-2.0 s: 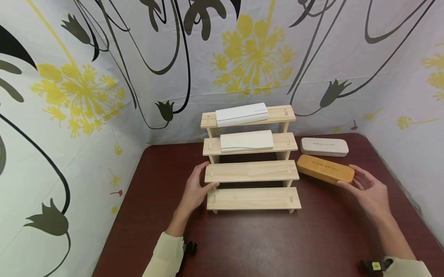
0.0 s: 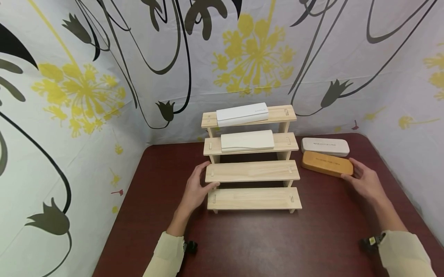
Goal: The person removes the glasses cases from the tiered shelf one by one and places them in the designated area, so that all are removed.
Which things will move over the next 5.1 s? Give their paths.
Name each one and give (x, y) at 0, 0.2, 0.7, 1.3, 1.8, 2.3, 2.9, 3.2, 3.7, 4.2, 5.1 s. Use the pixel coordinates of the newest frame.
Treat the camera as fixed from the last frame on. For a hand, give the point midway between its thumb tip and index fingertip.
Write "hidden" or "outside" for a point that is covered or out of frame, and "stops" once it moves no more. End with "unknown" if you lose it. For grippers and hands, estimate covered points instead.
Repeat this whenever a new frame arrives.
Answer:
left hand: (218, 172) (218, 172) (219, 172) (219, 172) (218, 172) (218, 172) (217, 171) (215, 169) (211, 163) (208, 156) (208, 148)
right hand: (350, 164) (351, 163) (353, 163) (350, 162) (349, 163) (349, 163) (352, 161) (350, 158) (341, 151) (323, 140) (291, 142)

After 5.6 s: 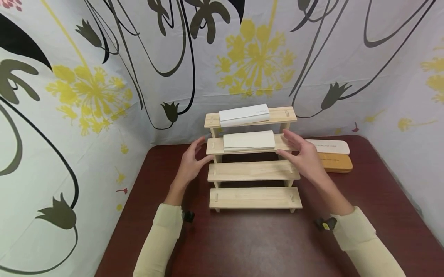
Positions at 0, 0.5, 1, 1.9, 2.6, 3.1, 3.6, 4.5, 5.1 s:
right hand: (284, 141) (279, 139) (274, 138) (272, 138) (272, 138) (272, 138) (271, 140) stops

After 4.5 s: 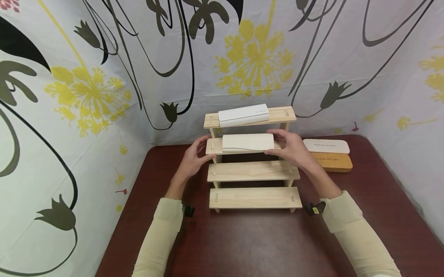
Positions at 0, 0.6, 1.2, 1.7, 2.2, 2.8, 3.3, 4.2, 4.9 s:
cream glasses case with curved flap: (248, 142) (248, 142) (248, 142) (248, 142) (250, 142) (255, 142) (261, 141) (273, 142) (284, 145)
right hand: (270, 142) (270, 142) (270, 143) (270, 142) (273, 141) (278, 142) (284, 141) (297, 144) (308, 149)

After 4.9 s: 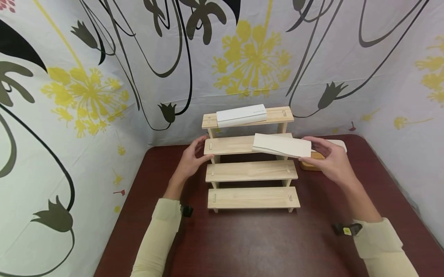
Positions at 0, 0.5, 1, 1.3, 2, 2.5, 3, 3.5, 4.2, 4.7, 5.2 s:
cream glasses case with curved flap: (282, 145) (288, 148) (297, 151) (302, 154) (315, 159) (320, 162) (324, 165) (324, 170) (323, 175) (325, 175) (327, 175)
right hand: (305, 149) (312, 151) (321, 155) (327, 158) (341, 166) (346, 170) (350, 173) (351, 177) (349, 180) (352, 181) (354, 181)

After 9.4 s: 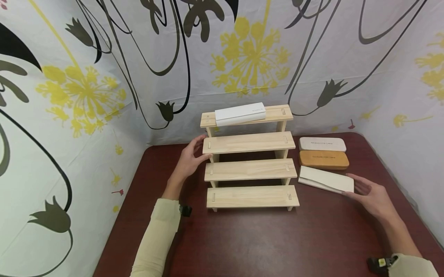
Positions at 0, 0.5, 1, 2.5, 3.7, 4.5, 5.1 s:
right hand: (349, 183) (349, 181) (351, 180) (350, 176) (350, 174) (353, 152) (316, 135)

